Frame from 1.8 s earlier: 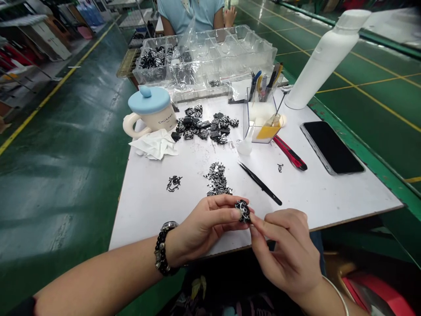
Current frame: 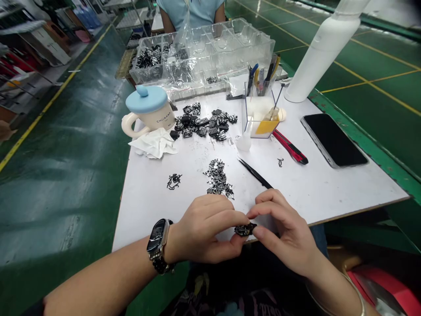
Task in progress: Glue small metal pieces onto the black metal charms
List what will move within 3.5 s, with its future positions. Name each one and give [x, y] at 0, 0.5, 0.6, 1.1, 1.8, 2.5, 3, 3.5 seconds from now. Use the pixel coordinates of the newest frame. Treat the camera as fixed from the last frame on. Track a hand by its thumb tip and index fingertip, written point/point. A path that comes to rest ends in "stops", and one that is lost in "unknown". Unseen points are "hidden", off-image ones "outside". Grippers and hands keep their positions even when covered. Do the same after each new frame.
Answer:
black metal charm: [245, 229] [243, 222] [244, 219] [243, 218] [244, 217] [245, 220] [246, 223] [245, 218]
left hand: [241, 233]/[253, 226] [243, 230]/[247, 222] [244, 232]/[246, 222] [243, 230]/[246, 221] [241, 228]/[244, 217] [245, 226]/[245, 219] [252, 230]/[245, 219] [247, 224]/[239, 212]
right hand: [252, 228]/[248, 219] [247, 231]/[245, 214] [243, 231]/[243, 210] [243, 227]/[240, 210] [244, 228]/[242, 208] [253, 221]/[246, 216] [253, 217]/[253, 227] [258, 182]/[260, 182]

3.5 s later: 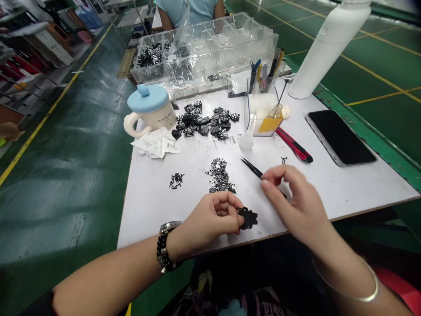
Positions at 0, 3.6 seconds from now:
small white glue bottle: [247, 140] [311, 152]
left hand: [249, 224]/[241, 212] [244, 218]/[239, 208]
right hand: [260, 182]/[263, 181] [314, 151]/[328, 153]

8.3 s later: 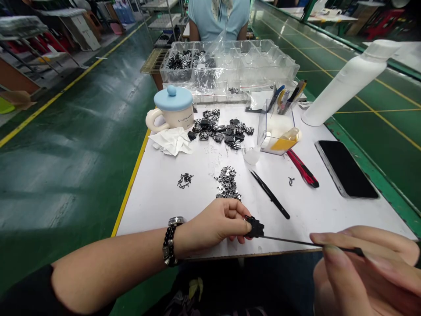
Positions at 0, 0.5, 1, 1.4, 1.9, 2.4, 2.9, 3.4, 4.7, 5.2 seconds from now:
long thin metal rod: hidden hidden [336, 109] [304, 126] stops
left hand: [252, 231]/[249, 222] [251, 230]/[248, 221] [249, 230]/[246, 220] [249, 228]/[246, 220] [252, 234]/[248, 224] [252, 234]/[249, 224] [257, 233]/[250, 224] [257, 233]/[249, 224] [259, 229]/[249, 223] [261, 229]/[248, 222]

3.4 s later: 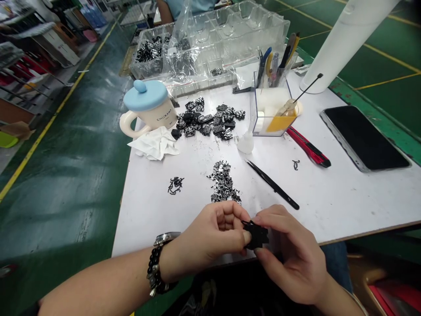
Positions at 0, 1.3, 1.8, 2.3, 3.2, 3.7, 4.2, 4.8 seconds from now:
black metal charm: [256, 234] [255, 234] [255, 234] [255, 233] [256, 241] [262, 235] outside hidden
left hand: [258, 241]/[250, 228] [260, 237]/[249, 227] [262, 237]/[248, 226] [261, 235]/[249, 223] [250, 253]/[264, 239] [261, 222]/[256, 226] [257, 214]/[252, 220] [235, 185]/[232, 184]
right hand: [258, 246]/[254, 222] [260, 247]/[252, 221] [259, 247]/[252, 222] [260, 246]/[255, 221] [266, 246]/[261, 237] [260, 248]/[260, 219] outside/[409, 157] [388, 155]/[393, 151]

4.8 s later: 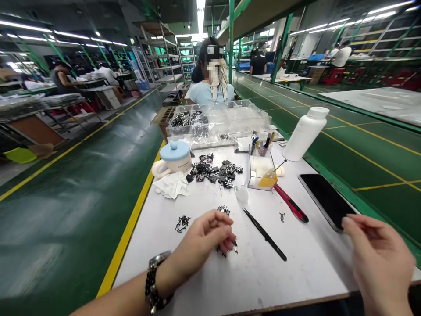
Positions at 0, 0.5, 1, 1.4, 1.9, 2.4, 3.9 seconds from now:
black metal charm: hidden hidden hidden [252, 264] [259, 276] [252, 272] [248, 297]
left hand: [234, 227]/[232, 227] [205, 178]/[204, 172] [206, 179]/[206, 175] [244, 262]/[260, 252] [260, 287]/[275, 264] [254, 285]/[262, 259] outside/[263, 294]
right hand: [343, 218]/[348, 216] [310, 195]/[329, 190] [312, 192]/[336, 188] [274, 264]/[264, 233] [266, 270]/[259, 262] [282, 248]/[273, 241] [342, 202]/[354, 190]

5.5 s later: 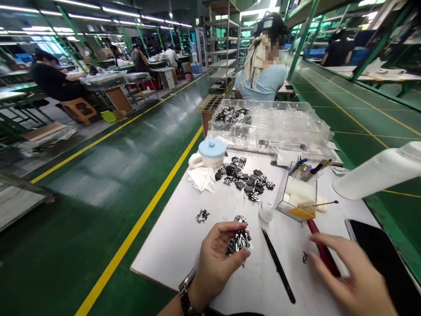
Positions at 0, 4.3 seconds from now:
small white glue bottle: [266, 212] [312, 238]
black metal charm: [242, 241] [276, 276]
left hand: [250, 255]/[240, 230] [280, 292]/[276, 264]
right hand: [312, 261]/[313, 244] [297, 241]/[313, 240]

